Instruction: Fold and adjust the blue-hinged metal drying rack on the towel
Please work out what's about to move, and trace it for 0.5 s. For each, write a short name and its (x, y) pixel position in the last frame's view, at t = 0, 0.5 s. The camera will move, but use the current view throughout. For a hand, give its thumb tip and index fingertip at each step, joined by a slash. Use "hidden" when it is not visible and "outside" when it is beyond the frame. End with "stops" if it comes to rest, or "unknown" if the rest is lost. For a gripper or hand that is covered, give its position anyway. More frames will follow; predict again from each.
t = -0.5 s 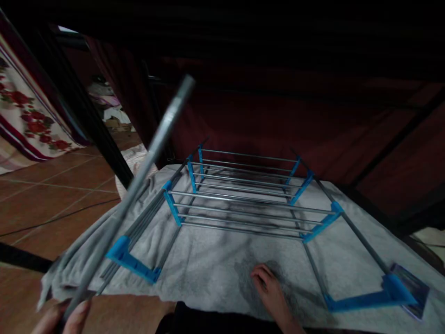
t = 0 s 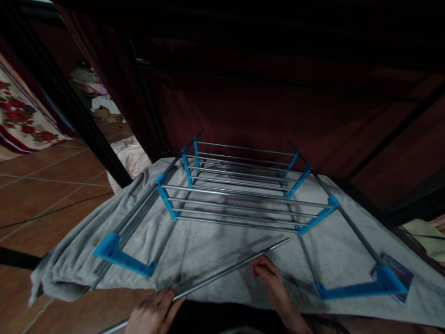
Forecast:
right hand: (256, 266)/(253, 265) (274, 254)/(273, 257)

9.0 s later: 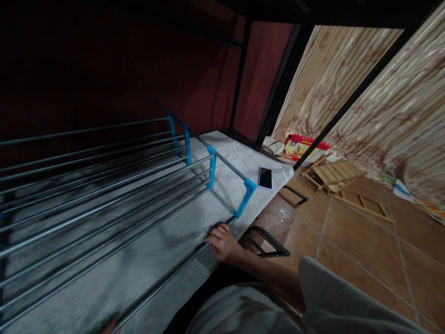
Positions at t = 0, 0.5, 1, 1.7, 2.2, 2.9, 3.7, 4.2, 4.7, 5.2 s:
silver metal rod: (163, 281) (160, 287) (155, 294) (179, 276) (178, 274) (165, 284) (166, 288) (165, 289) (169, 288) (168, 289)
metal drying rack with blue brackets: (122, 199) (122, 199) (122, 199) (122, 199) (107, 237) (106, 235) (105, 236) (104, 236) (107, 234) (108, 234)
right hand: (210, 246)/(203, 244) (211, 246)/(204, 243) (213, 244)/(204, 242) (200, 264)/(193, 264) (200, 264)/(192, 265) (161, 306)/(142, 308) outside outside outside outside

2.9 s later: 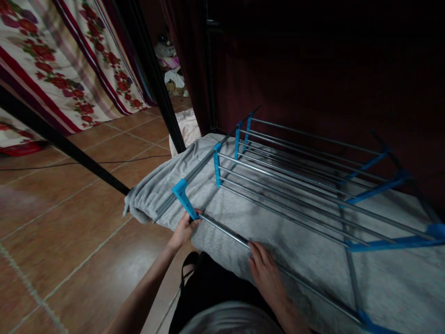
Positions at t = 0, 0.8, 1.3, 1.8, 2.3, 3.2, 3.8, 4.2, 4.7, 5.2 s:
right hand: (252, 259)/(247, 244) (199, 224)/(201, 213) (198, 222)/(200, 215) (200, 223)/(201, 223) (199, 224)/(199, 224) (200, 224)/(200, 224) (210, 230)/(212, 228) (210, 228)/(211, 230) (211, 228)/(211, 229) (217, 233)/(218, 233)

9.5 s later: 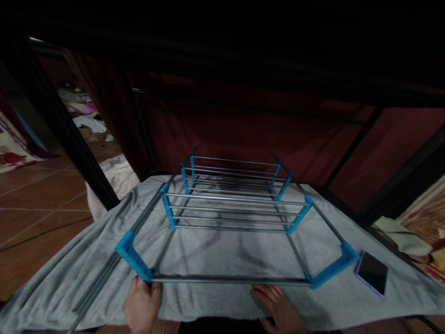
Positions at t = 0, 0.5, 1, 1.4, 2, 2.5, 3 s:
left hand: (155, 275)/(151, 276) (155, 276)/(150, 276) (154, 279)/(150, 276) (154, 279)/(151, 277) (156, 282)/(154, 273) stops
right hand: (264, 322)/(251, 294) (266, 320)/(251, 299) (265, 314)/(252, 297) (266, 307)/(254, 298) (252, 292)/(243, 281) (239, 288)/(233, 287) (239, 289)/(233, 287)

